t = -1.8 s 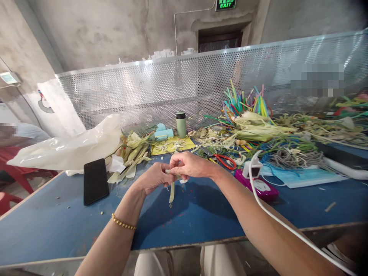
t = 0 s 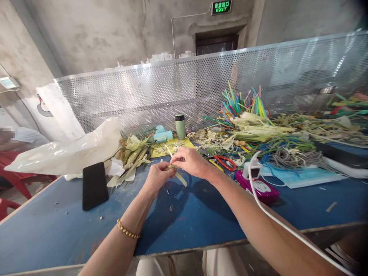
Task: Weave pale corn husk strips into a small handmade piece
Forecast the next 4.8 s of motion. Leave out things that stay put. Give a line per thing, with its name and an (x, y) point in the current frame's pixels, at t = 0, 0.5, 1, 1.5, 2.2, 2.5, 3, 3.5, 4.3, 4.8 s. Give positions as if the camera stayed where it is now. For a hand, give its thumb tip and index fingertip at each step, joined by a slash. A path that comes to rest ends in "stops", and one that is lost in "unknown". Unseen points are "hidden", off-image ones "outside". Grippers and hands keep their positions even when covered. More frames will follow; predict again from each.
pale woven corn husk piece: (173, 166) (173, 164) (173, 164) (172, 164) (174, 164) (174, 164) (168, 157) stops
left hand: (177, 170)/(175, 175) (179, 167)/(176, 172) (179, 166)/(177, 173) (179, 167)/(175, 171) (176, 163)/(171, 168) (180, 166)/(175, 168) (172, 161)/(170, 171) (169, 163)/(166, 167) (173, 160)/(174, 167) (170, 159)/(167, 166)
right hand: (174, 164)/(172, 165) (173, 156)/(178, 161) (172, 160)/(176, 165) (171, 163)/(174, 166) (171, 162)/(173, 165) (173, 164)/(175, 166) (174, 155)/(178, 159) (171, 165)/(175, 166) (169, 161)/(175, 166) (168, 161)/(174, 165)

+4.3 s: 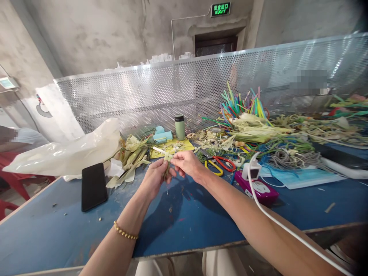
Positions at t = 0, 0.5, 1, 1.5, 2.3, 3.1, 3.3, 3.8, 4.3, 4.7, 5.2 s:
pale woven corn husk piece: (168, 158) (165, 157) (166, 157) (171, 155) (171, 154) (169, 155) (168, 156) (166, 157) (166, 157) (176, 164) (176, 165)
left hand: (172, 161)/(173, 168) (169, 159)/(167, 167) (171, 161)/(166, 167) (173, 160)/(171, 166) (167, 161)/(165, 169) (167, 160)/(165, 154) (170, 161)/(172, 168) (173, 159)/(169, 168) (170, 158)/(165, 168) (181, 166)/(178, 172) (180, 166)/(174, 174)
right hand: (169, 161)/(175, 166) (168, 161)/(173, 166) (170, 160)/(173, 162) (169, 157)/(174, 161) (172, 152)/(178, 157) (169, 155)/(171, 159) (168, 156)/(171, 160) (169, 158)/(173, 155) (174, 158)/(174, 157) (172, 161)/(175, 163) (172, 160)/(177, 162)

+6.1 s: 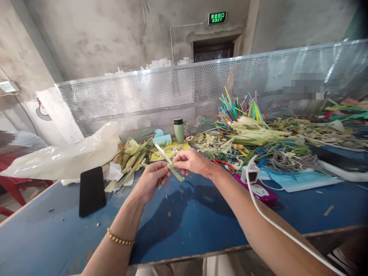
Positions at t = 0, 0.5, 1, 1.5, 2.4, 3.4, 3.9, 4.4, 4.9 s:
pale woven corn husk piece: (170, 166) (170, 165) (170, 166) (173, 168) (168, 167) (171, 164) (170, 163) (173, 159) (170, 161)

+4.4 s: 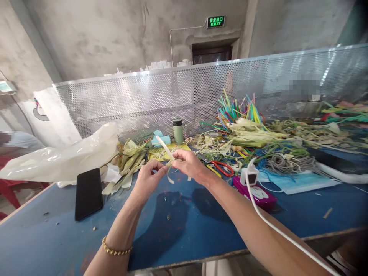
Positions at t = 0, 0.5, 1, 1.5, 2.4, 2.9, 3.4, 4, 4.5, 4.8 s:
pale woven corn husk piece: (171, 161) (169, 163) (168, 164) (165, 165) (168, 166) (168, 167) (168, 168) (165, 169) (162, 165) (163, 164)
left hand: (167, 167)/(164, 173) (168, 167)/(169, 172) (166, 170)/(167, 176) (163, 168)/(164, 170) (173, 170)/(170, 176) (173, 172)/(170, 177) (172, 168)/(168, 175) (168, 167)/(168, 171) stops
right hand: (172, 164)/(172, 164) (170, 167)/(167, 167) (168, 166)/(169, 169) (167, 165)/(169, 168) (169, 165)/(174, 171) (167, 166)/(170, 168) (170, 167)/(172, 169) (169, 168)/(170, 170) (166, 170)/(169, 174) (168, 171)/(169, 174)

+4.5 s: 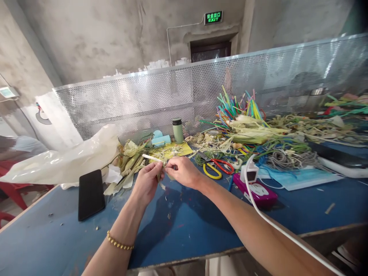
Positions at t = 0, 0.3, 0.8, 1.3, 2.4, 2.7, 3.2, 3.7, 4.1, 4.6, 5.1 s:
pale woven corn husk piece: (163, 165) (163, 163) (163, 164) (162, 163) (170, 168) (169, 169) (169, 169) (169, 168) (170, 169) (167, 165) (166, 165)
left hand: (165, 163)/(164, 169) (167, 165)/(166, 171) (166, 165)/(162, 173) (165, 165)/(162, 171) (171, 168)/(169, 177) (175, 169)/(172, 173) (176, 172)/(172, 176) (171, 166)/(172, 174) (173, 168)/(171, 177) (167, 165)/(165, 168) (166, 168)/(164, 170)
right hand: (166, 169)/(170, 174) (169, 170)/(170, 173) (168, 171)/(170, 174) (165, 168)/(167, 171) (167, 163)/(172, 167) (166, 164)/(170, 167) (167, 161)/(170, 165) (167, 159)/(171, 163) (168, 159)/(172, 163) (166, 162)/(170, 169) (168, 169)/(170, 170)

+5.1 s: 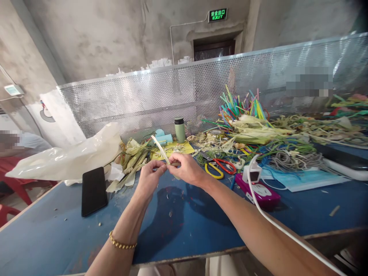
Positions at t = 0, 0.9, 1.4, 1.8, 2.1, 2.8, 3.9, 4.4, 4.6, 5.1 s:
pale woven corn husk piece: (168, 163) (167, 162) (167, 164) (167, 164) (167, 164) (165, 161) (175, 173) (171, 168) (171, 167) (170, 163)
left hand: (167, 166)/(165, 168) (166, 167)/(165, 169) (168, 165)/(165, 170) (167, 166)/(168, 169) (166, 168)/(167, 172) (170, 165)/(171, 167) (175, 174)/(175, 181) (172, 169)/(172, 173) (173, 168)/(173, 173) (167, 166)/(169, 166)
right hand: (170, 167)/(172, 168) (169, 165)/(169, 164) (167, 162)/(168, 168) (168, 168)/(167, 167) (169, 168)/(166, 167) (168, 163)/(165, 162) (168, 167)/(171, 168) (171, 164)/(173, 166) stops

